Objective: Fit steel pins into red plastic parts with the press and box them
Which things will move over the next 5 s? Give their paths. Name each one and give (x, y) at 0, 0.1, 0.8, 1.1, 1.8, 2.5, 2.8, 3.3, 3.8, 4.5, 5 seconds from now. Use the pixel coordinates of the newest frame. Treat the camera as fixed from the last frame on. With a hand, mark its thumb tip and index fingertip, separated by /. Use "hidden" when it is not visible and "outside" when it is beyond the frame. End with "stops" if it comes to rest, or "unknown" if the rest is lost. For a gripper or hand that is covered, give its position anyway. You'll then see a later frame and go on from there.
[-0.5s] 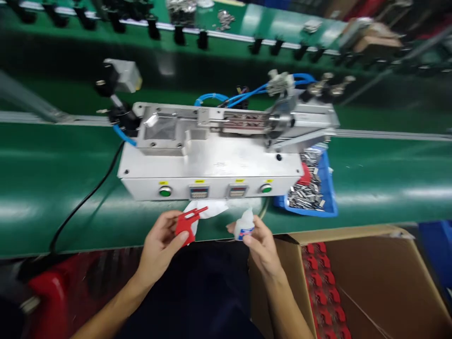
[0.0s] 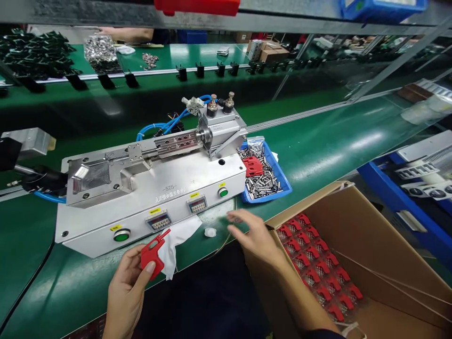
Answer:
red plastic part: (151, 257) (153, 255) (151, 253) (145, 251) (101, 168) (95, 161) (88, 172) stops
red plastic part: hidden hidden hidden hidden hidden hidden hidden (256, 165) (255, 164) (166, 288) (137, 276)
white glue bottle: (210, 232) (210, 232) (210, 232) (210, 232) (210, 232) (210, 232) (210, 232) (210, 232) (210, 232) (210, 232) (200, 232)
steel pin: hidden hidden (241, 180) (134, 166) hidden hidden hidden hidden hidden hidden hidden
left hand: (153, 256)/(144, 246) (154, 256)/(146, 245) (142, 256)/(142, 238) (123, 260)/(135, 241) (63, 178)/(63, 165) (88, 187)/(87, 175) (117, 237)/(120, 228) (121, 242)/(116, 235) (136, 269)/(137, 257) (174, 272)/(181, 254) (145, 263)/(154, 247)
right hand: (229, 221)/(225, 213) (243, 198)/(240, 197) (240, 184)/(243, 179) (134, 169)/(134, 167) (122, 172)/(121, 177) (220, 189)/(214, 186) (219, 188)/(215, 189) (238, 181)/(233, 182) (259, 173)/(257, 172) (201, 248)/(195, 230) (192, 237)/(193, 233)

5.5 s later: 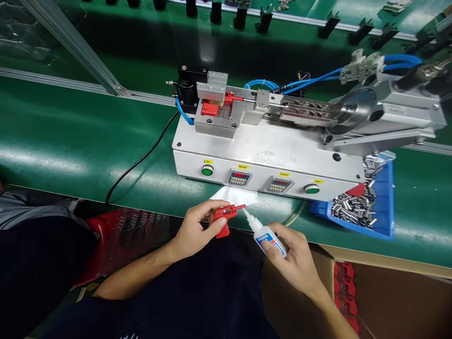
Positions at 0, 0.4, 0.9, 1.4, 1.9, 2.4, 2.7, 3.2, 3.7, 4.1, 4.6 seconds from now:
red plastic part: (212, 107) (212, 107) (212, 107) (212, 107) (212, 107) (212, 107) (212, 107) (212, 107) (212, 107) (212, 107) (220, 101)
red plastic part: (222, 220) (223, 220) (223, 221) (223, 220) (222, 219) (222, 226) (226, 228) (219, 226) (216, 208) (193, 204) (199, 201)
white glue bottle: (267, 238) (268, 239) (268, 239) (269, 238) (265, 234) (270, 220) (274, 219) stops
steel pin: hidden hidden hidden hidden hidden hidden hidden (365, 206) (299, 141) (247, 92) hidden
left hand: (225, 217)/(228, 207) (225, 218)/(229, 208) (226, 218)/(230, 208) (226, 219)/(229, 207) (226, 217)/(229, 206) (224, 219)/(221, 208) (229, 221)/(225, 208) (221, 218)/(218, 207) (222, 203)/(225, 196) (200, 199)/(201, 193) (201, 198)/(204, 190)
right hand: (262, 234)/(264, 244) (262, 234)/(264, 244) (264, 234)/(266, 245) (264, 233)/(265, 242) (261, 233)/(260, 236) (269, 226)/(266, 211) (346, 211)/(337, 207) (362, 201)/(362, 201) (305, 138)/(297, 135) (256, 88)/(245, 93) (232, 93)/(226, 99)

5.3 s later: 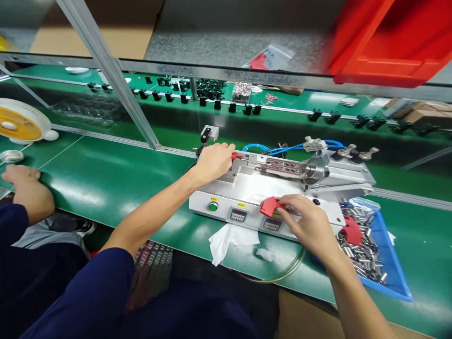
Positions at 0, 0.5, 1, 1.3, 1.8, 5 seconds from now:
red plastic part: (270, 206) (264, 194) stops
red plastic part: (235, 155) (230, 159) (220, 161) stops
left hand: (226, 157)/(226, 155) (227, 163)/(227, 162) (212, 203)/(214, 200) (212, 215)/(209, 208) (214, 210)/(207, 206) unknown
right hand: (279, 204)/(276, 204) (277, 196)/(272, 191) (288, 222)/(283, 216) (297, 236)/(291, 231) (304, 237)/(305, 237) unknown

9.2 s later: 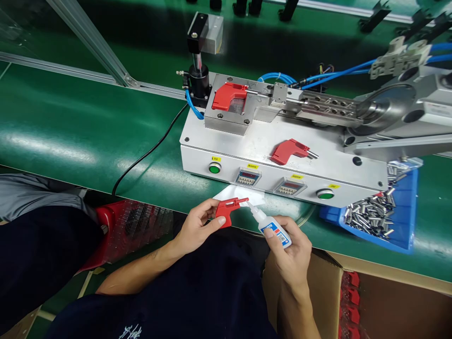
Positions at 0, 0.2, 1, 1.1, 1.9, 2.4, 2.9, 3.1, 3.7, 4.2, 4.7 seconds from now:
red plastic part: (227, 95) (227, 95) (227, 95) (227, 95) (227, 95) (227, 95) (227, 95) (229, 93) (289, 36) (297, 149) (298, 147)
red plastic part: (225, 212) (225, 212) (228, 220) (228, 220) (224, 217) (226, 208) (209, 203) (210, 201) (212, 204) (220, 199) hidden
steel pin: hidden hidden hidden hidden (401, 216) (336, 145) (265, 85) hidden hidden hidden hidden
left hand: (227, 215)/(227, 208) (227, 215)/(227, 209) (231, 223)/(227, 210) (232, 223)/(228, 210) (228, 220)/(225, 209) (225, 211)/(229, 205) (206, 205)/(214, 199) (207, 204)/(214, 198) (210, 209)/(217, 202) (189, 154)/(203, 154) unknown
right hand: (265, 223)/(264, 227) (266, 223)/(265, 227) (285, 236)/(284, 226) (328, 233)/(319, 225) (408, 218)/(398, 210) (342, 142)/(328, 141) (270, 84)/(259, 93) (247, 87)/(237, 87) (308, 48)/(295, 49) (315, 151)/(310, 145) (311, 152)/(305, 145)

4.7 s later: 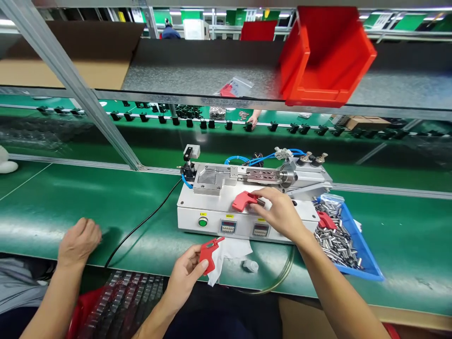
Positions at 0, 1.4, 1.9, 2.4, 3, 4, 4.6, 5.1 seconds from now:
red plastic part: hidden (168, 259) (197, 183) (212, 172) (209, 176) (203, 180) stops
red plastic part: hidden hidden (329, 222) (329, 222) (329, 222) (329, 222) (321, 225) (323, 245)
right hand: (250, 201)/(247, 197) (109, 232)/(105, 228) (225, 264)/(220, 266) (260, 272)/(257, 278) (281, 252)/(275, 247) (284, 241)/(286, 239) (326, 227)/(323, 221) (317, 244)/(315, 238)

